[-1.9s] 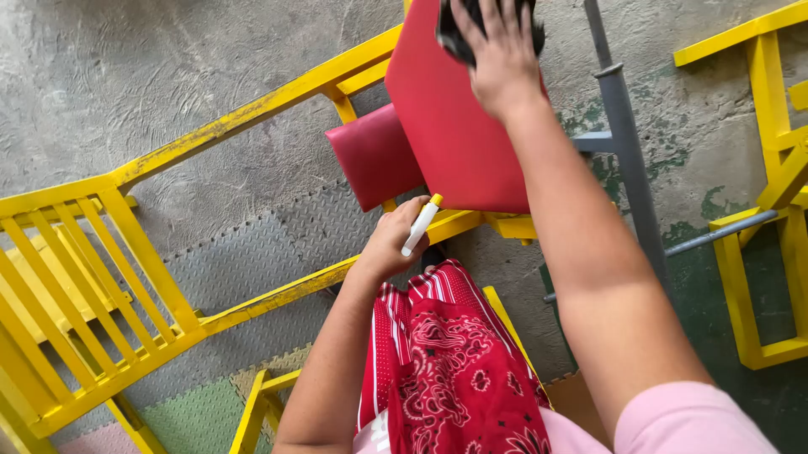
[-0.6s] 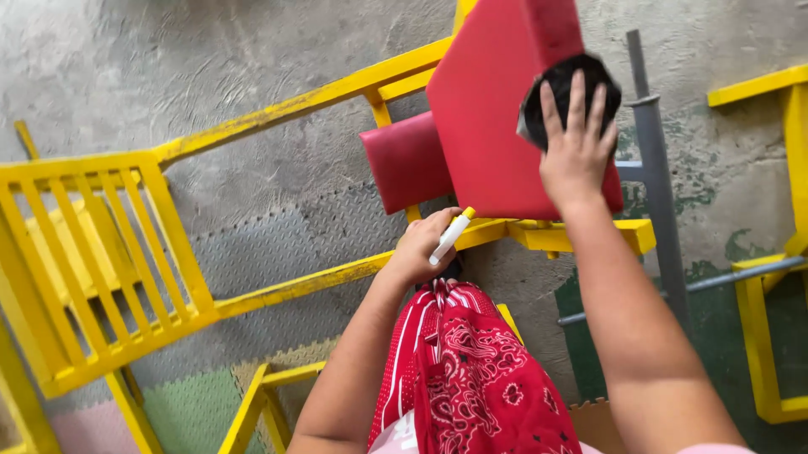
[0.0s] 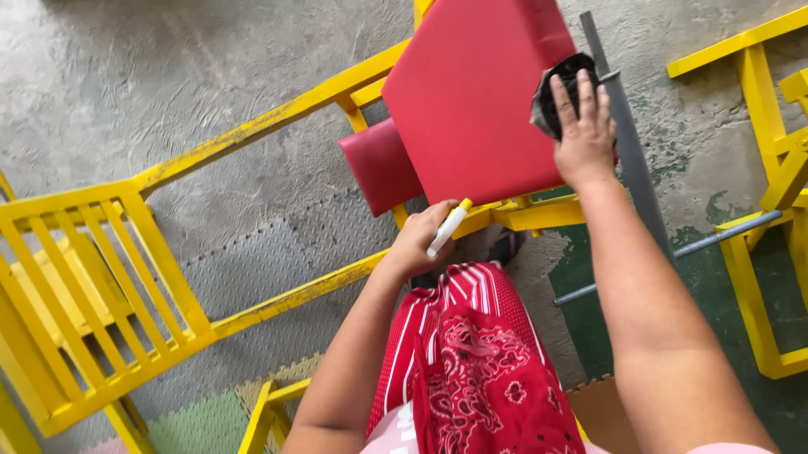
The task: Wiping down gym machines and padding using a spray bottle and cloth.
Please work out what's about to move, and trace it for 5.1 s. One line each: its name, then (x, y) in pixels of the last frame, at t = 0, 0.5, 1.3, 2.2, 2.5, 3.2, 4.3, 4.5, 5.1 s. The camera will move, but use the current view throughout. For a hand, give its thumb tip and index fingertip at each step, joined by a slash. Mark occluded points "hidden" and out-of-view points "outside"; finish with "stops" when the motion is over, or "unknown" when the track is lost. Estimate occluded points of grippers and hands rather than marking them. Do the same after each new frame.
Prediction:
spray bottle with white and yellow nozzle: (446, 232) (484, 204) (552, 172) (534, 168) (538, 143) (518, 137) (505, 157) (504, 162) (507, 152)
black cleaning cloth: (564, 96) (631, 74) (581, 104) (578, 97) (573, 75) outside (435, 76) outside (528, 87)
large red backrest pad: (486, 101) (530, 75) (574, 26) (522, 49) (526, 24) outside outside outside outside
left hand: (451, 244)/(457, 203) (488, 216)/(486, 180) (558, 177)/(547, 151) (540, 164)/(525, 163) (545, 133)/(530, 139) (514, 128)/(501, 122) (501, 146)/(490, 144) (500, 150)/(489, 147) (511, 144)/(493, 135)
right hand: (559, 134)/(552, 81) (620, 96)/(636, 50) (603, 126)/(561, 111) (576, 114)/(565, 98) (575, 89)/(568, 76) (505, 17)/outside (467, 74)/(431, 88) outside (562, 88)/(522, 101)

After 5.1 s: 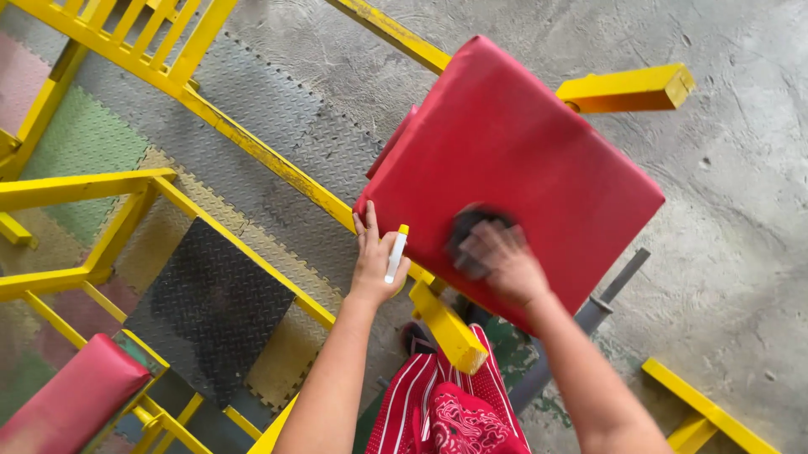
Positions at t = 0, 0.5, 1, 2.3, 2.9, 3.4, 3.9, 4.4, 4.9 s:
spray bottle with white and yellow nozzle: (395, 260) (426, 277) (405, 246) (394, 241) (435, 267) (434, 268) (425, 271) (414, 303) (402, 350)
black cleaning cloth: (481, 240) (481, 255) (464, 181) (571, 93) (579, 181) (552, 287) (659, 162) (611, 294) (566, 262)
large red backrest pad: (505, 187) (510, 185) (525, 174) (518, 168) (518, 171) (517, 176) (519, 183) (499, 221) (490, 227)
left hand: (404, 258)/(403, 238) (436, 275)/(431, 255) (415, 239)/(413, 225) (405, 234)/(402, 220) (442, 264)/(440, 246) (441, 264)/(444, 248) (436, 266)/(435, 252) (423, 308)/(416, 280) (415, 355)/(408, 325)
right hand: (497, 269)/(465, 242) (475, 285)/(466, 258) (454, 218)/(450, 184) (550, 122)/(561, 88) (558, 212)/(567, 179) (529, 308)/(540, 280) (627, 168)/(651, 144) (595, 310)/(598, 291) (552, 275)/(576, 256)

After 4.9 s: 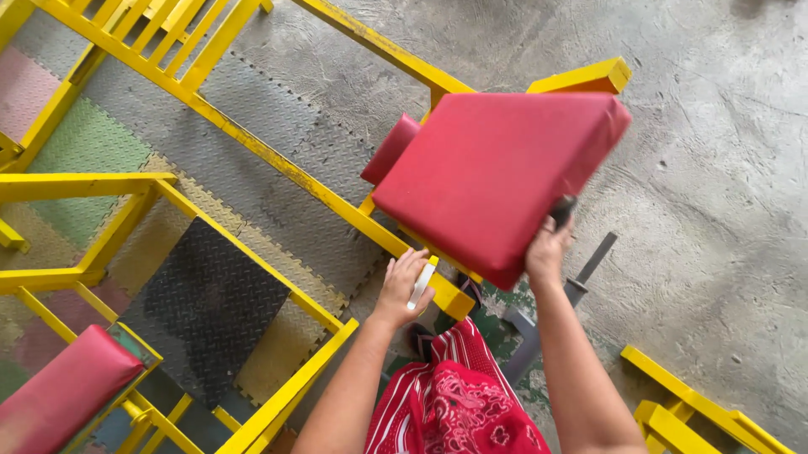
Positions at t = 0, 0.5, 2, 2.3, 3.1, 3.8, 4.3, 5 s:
spray bottle with white and yellow nozzle: (420, 286) (413, 291) (419, 251) (420, 247) (393, 290) (388, 326) stops
black cleaning cloth: (562, 211) (466, 194) (524, 52) (496, 145) (480, 209) (442, 269) (446, 265) (436, 279)
large red backrest pad: (499, 179) (489, 161) (449, 181) stops
left hand: (432, 290)/(426, 263) (424, 293)/(418, 263) (430, 247)/(426, 232) (432, 243)/(429, 227) (400, 282)/(392, 252) (402, 327)/(401, 305) (396, 330)/(395, 309) (397, 327)/(386, 303)
right hand: (551, 220)/(569, 208) (457, 224)/(456, 200) (527, 74)/(527, 51) (514, 163)/(506, 147) (466, 236)/(457, 219) (439, 300)/(436, 292) (448, 300)/(446, 292) (449, 286)/(442, 283)

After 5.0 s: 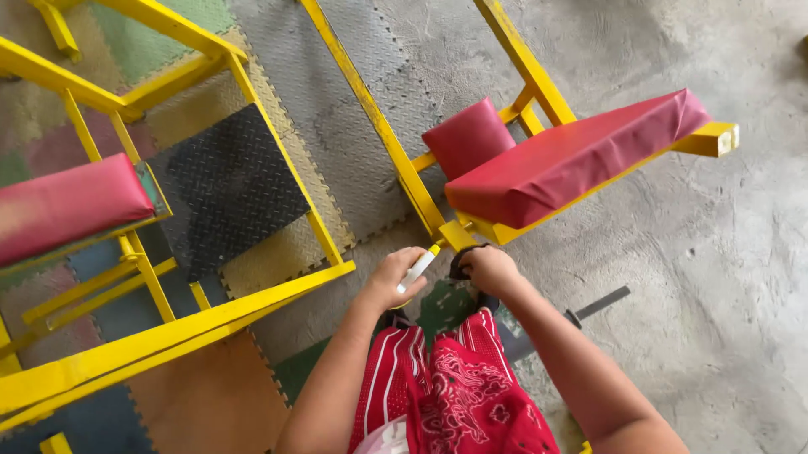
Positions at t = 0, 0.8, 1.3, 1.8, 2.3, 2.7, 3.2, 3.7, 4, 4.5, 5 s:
spray bottle with white and yellow nozzle: (414, 274) (463, 233) (470, 219) (484, 231) (528, 257) (576, 161) (602, 120) (610, 104) (592, 131) (590, 156) (649, 148)
black cleaning cloth: (465, 262) (567, 135) (547, 160) (558, 190) (569, 223) (702, 193) (632, 172) (585, 162) (609, 187) (616, 207) (608, 202)
left hand: (425, 280)/(426, 255) (479, 226)/(483, 202) (481, 210)/(487, 191) (495, 221)/(504, 204) (545, 256)/(553, 246) (595, 146)/(607, 130) (614, 105)/(610, 86) (616, 101)/(617, 81) (599, 128)/(599, 105) (602, 151)/(603, 126) (669, 142)/(670, 120)
right hand: (473, 274)/(467, 269) (544, 151)/(547, 138) (554, 191)/(542, 168) (554, 216)/(555, 201) (606, 231)/(578, 219) (745, 200)/(718, 171) (622, 179)/(614, 173) (578, 174)/(565, 161) (613, 210)/(594, 193) (618, 230)/(598, 210) (600, 203)/(603, 188)

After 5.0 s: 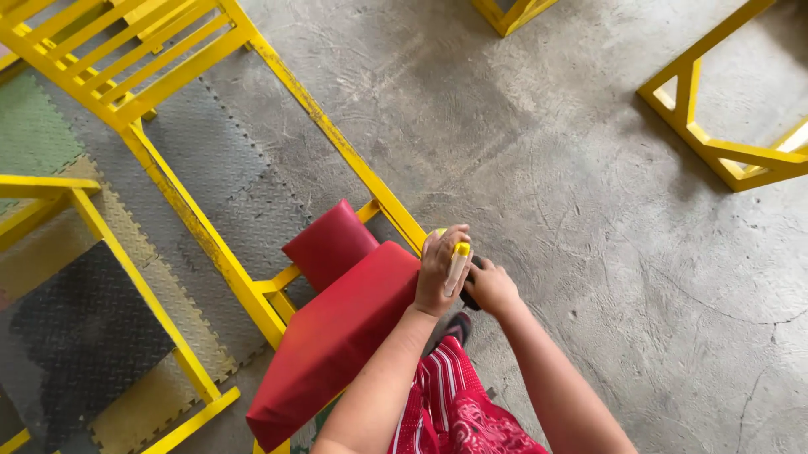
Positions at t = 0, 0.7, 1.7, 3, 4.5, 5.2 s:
spray bottle with white and yellow nozzle: (452, 264) (481, 254) (472, 233) (473, 235) (465, 242) (496, 226)
black cleaning cloth: (472, 282) (487, 261) (466, 207) (387, 261) (380, 265) (440, 212)
left hand: (470, 256)/(465, 237) (492, 243)/(486, 224) (461, 219)/(453, 210) (464, 226)/(449, 228) (461, 228)/(442, 240) (494, 217)/(473, 231)
right hand: (464, 286)/(468, 268) (478, 255)/(473, 272) (469, 192)/(456, 205) (390, 264)/(354, 268) (392, 271)/(358, 282) (437, 212)/(418, 221)

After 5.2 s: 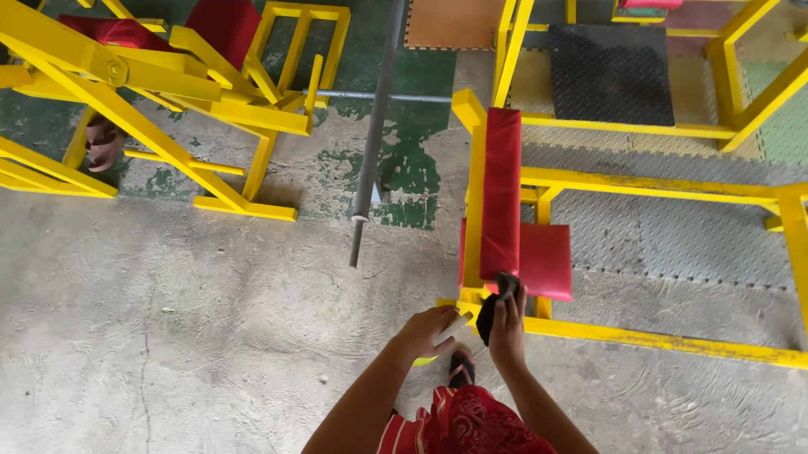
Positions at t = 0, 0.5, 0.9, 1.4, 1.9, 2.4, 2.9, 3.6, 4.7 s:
spray bottle with white and yellow nozzle: (444, 335) (406, 350) (407, 341) (439, 327) (437, 313) (436, 304) (429, 297) (458, 292) (485, 274)
black cleaning cloth: (495, 308) (445, 298) (452, 303) (468, 285) (472, 282) (485, 274) (469, 272) (483, 273) (487, 261)
left hand: (453, 341)/(457, 315) (419, 360)/(425, 339) (417, 350)/(423, 302) (450, 330)/(455, 305) (447, 316)/(451, 292) (444, 308)/(446, 271) (437, 298)/(438, 270) (467, 298)/(481, 277) (492, 279)/(497, 260)
right hand: (497, 304)/(503, 286) (446, 309)/(448, 286) (451, 311)/(448, 306) (469, 306)/(466, 297) (474, 289)/(469, 285) (486, 279)/(488, 268) (468, 280)/(473, 269) (501, 275)/(486, 263) (495, 260)/(486, 262)

